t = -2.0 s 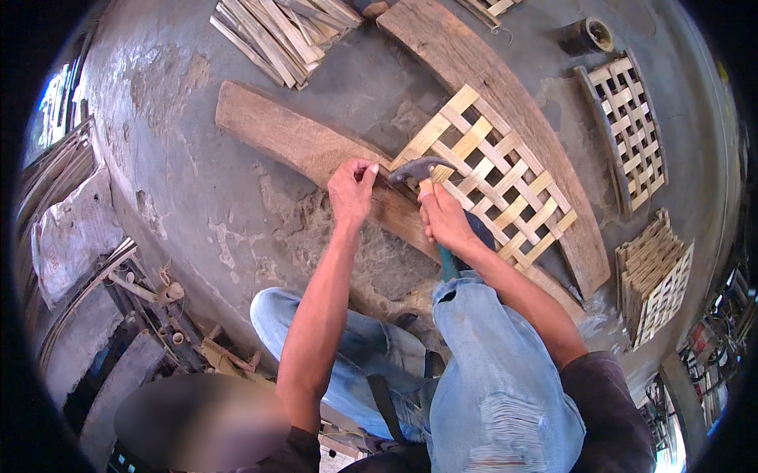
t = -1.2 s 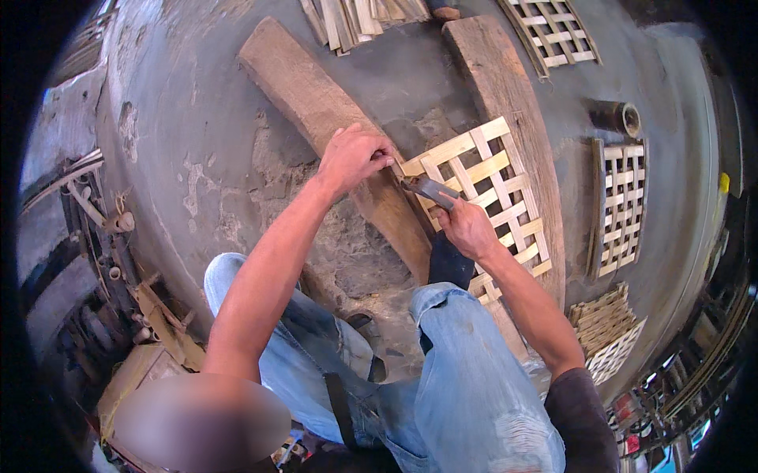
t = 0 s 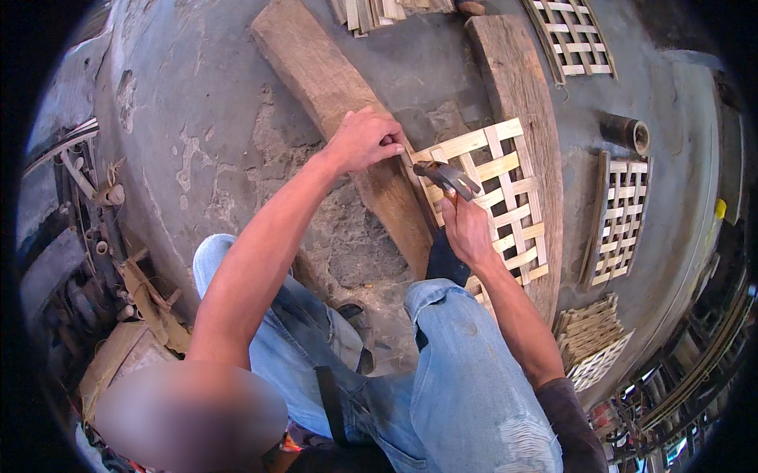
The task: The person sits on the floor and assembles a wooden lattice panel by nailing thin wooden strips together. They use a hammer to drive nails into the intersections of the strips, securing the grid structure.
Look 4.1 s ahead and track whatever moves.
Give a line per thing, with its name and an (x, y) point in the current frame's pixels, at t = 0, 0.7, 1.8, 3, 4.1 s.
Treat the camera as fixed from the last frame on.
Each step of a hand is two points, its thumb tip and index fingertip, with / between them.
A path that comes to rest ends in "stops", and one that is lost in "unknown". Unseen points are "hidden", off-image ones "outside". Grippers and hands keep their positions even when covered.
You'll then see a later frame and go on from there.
claw hammer with orange and teal handle: (451, 189) (515, 153) (439, 212) (463, 199) (431, 181)
right hand: (443, 199)/(447, 196) (497, 150)/(497, 146) (423, 209)/(432, 203) (432, 195)/(435, 199) (417, 189)/(426, 193)

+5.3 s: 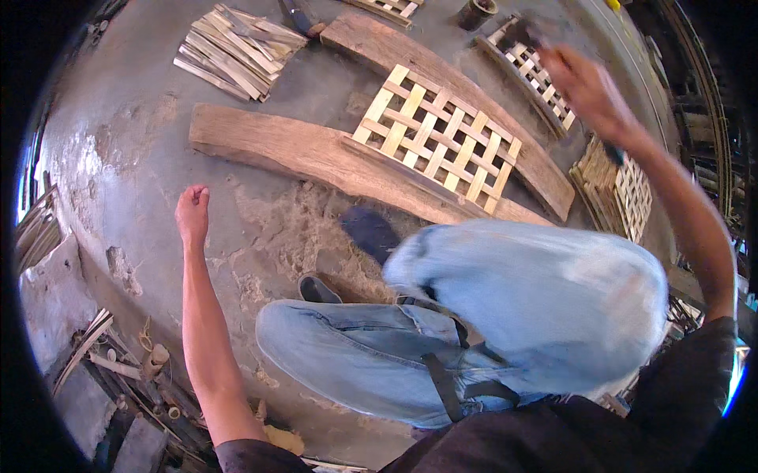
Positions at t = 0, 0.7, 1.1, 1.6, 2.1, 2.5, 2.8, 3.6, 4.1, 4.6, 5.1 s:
claw hammer with orange and teal handle: (563, 71) (521, 299) (466, 410) outside (427, 466) (453, 462) (465, 469) (454, 449) (459, 452) (447, 450) (449, 384)
grey two-strap sandal: (317, 291) (317, 291) (317, 291) (317, 291) (317, 291) (317, 291) (317, 291) (317, 291) (317, 291) (262, 233) (263, 237)
grey two-strap sandal: (315, 312) (315, 312) (315, 312) (315, 312) (315, 312) (315, 312) (315, 312) (308, 319) (335, 262) (292, 248) (296, 250)
left hand: (207, 189)/(204, 187) (186, 310)/(186, 309) (147, 340)/(155, 335) (155, 289)/(164, 284) (127, 305)/(133, 300) (193, 340)/(197, 328) (298, 323)/(294, 316) (270, 323)/(264, 316) (303, 275)/(278, 260) (274, 262)/(258, 244) (283, 331)/(280, 328)
right hand: (543, 58)/(545, 61) (518, 301)/(520, 303) (463, 414)/(462, 415) outside/(456, 472) (423, 472)/(415, 466) (451, 463)/(443, 462) (463, 469)/(456, 464) (450, 456)/(442, 454) (456, 459)/(447, 458) (443, 454)/(437, 454) (437, 390)/(432, 390)

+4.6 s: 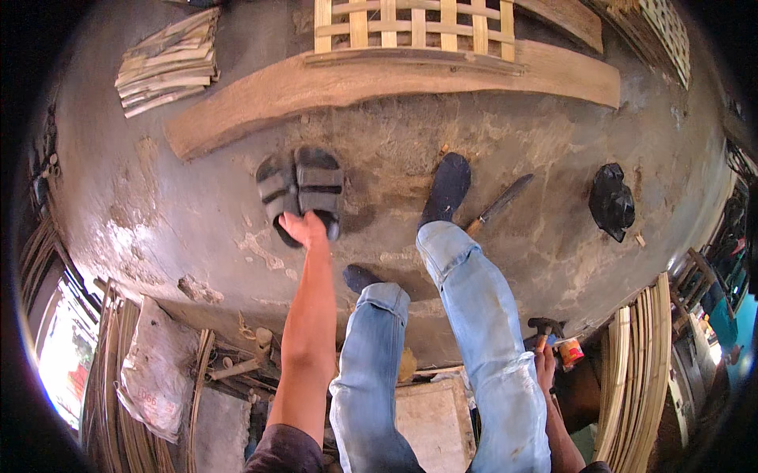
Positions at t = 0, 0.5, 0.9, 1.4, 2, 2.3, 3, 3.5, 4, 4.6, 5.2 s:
claw hammer with orange and teal handle: (542, 339) (529, 263) (501, 201) (445, 225) (489, 238) (497, 235) (502, 241) (504, 244) (481, 245) (455, 58) outside
left hand: (311, 210)/(289, 202) (341, 275)/(338, 273) (527, 211)/(518, 205) (458, 215)/(449, 217) (516, 238)/(508, 242) (521, 235)/(517, 239) (524, 241)/(522, 251) (526, 246)/(522, 253) (514, 218)/(498, 167) (493, 79)/(494, 80) (444, 17)/(438, 26)
right hand: (540, 345)/(534, 345) (519, 273)/(514, 274) (515, 249)/(513, 233) (591, 211)/(593, 210) (599, 211)/(603, 213) (601, 210)/(604, 212) (603, 211)/(605, 215) (603, 218)/(610, 220) (593, 235)/(598, 227) (489, 86)/(488, 76) outside

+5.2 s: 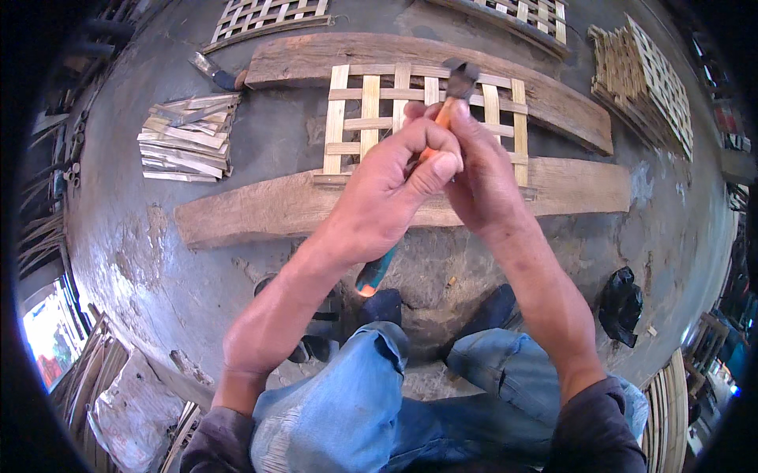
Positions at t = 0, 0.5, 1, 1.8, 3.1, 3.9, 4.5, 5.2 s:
claw hammer with orange and teal handle: (438, 128) (458, 196) (457, 173) (432, 146) (454, 179) (454, 177) (460, 194) (435, 196)
left hand: (456, 161)/(450, 168) (380, 156)/(383, 160) (400, 169)/(395, 162) (377, 154)/(381, 141) (398, 179)/(396, 171) stops
right hand: (463, 99)/(420, 112) (424, 189)/(440, 179) (415, 174)/(436, 169) (401, 160)/(421, 152) (435, 177)/(445, 174) (441, 172)/(439, 177) (445, 202)/(448, 195) (423, 203)/(425, 188)

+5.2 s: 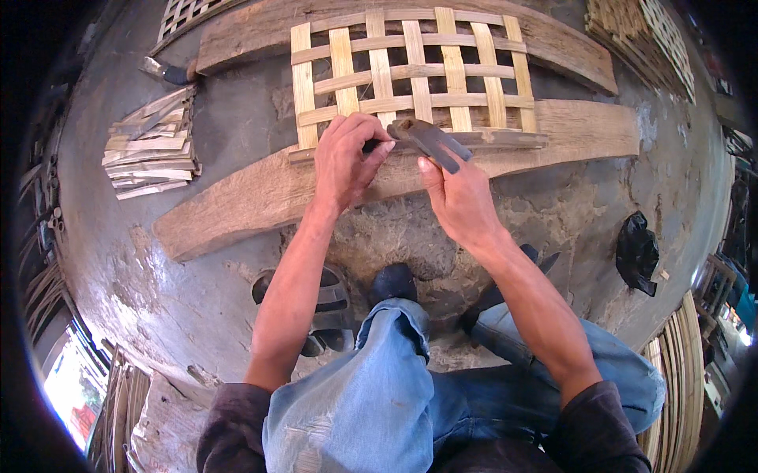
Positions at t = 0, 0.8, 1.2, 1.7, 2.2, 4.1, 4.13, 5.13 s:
claw hammer with orange and teal handle: (434, 154) (433, 139) (422, 132) (422, 131) (430, 150) (447, 149) (450, 147) (434, 136)
left hand: (385, 147)/(380, 138) (386, 147)/(382, 138) (384, 147)/(380, 138) (387, 146)/(383, 137) (389, 146)/(383, 139) (363, 148)/(357, 140) (363, 148)/(357, 140) (365, 141)/(355, 135)
right hand: (421, 164)/(420, 146) (412, 149)/(422, 128) (394, 138)/(415, 116) (399, 136)/(417, 120) (423, 162)/(424, 147) (443, 165)/(452, 159) (445, 168)/(454, 162) (434, 155)/(440, 147)

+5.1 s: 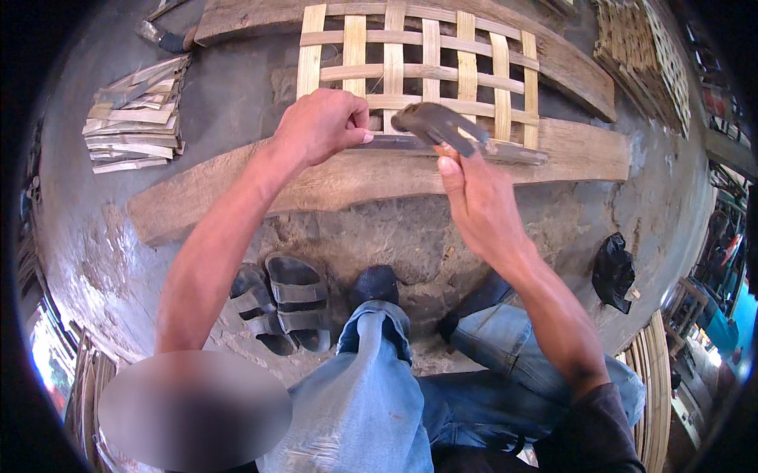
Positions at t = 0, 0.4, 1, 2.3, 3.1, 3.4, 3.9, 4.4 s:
claw hammer with orange and teal handle: (444, 142) (445, 157) (448, 152) (418, 121) (627, 54) hidden hidden outside
left hand: (364, 136)/(354, 129) (367, 148)/(365, 136) (366, 148)/(364, 138) (369, 146)/(363, 137) (372, 153)/(363, 143) (378, 151)/(371, 139) (381, 156)/(379, 144) (378, 165)/(381, 147)
right hand: (443, 161)/(447, 153) (442, 174)/(451, 170) (441, 172)/(452, 165) (394, 140)/(416, 125) (616, 54)/(612, 74) (746, 195)/(732, 210) unknown

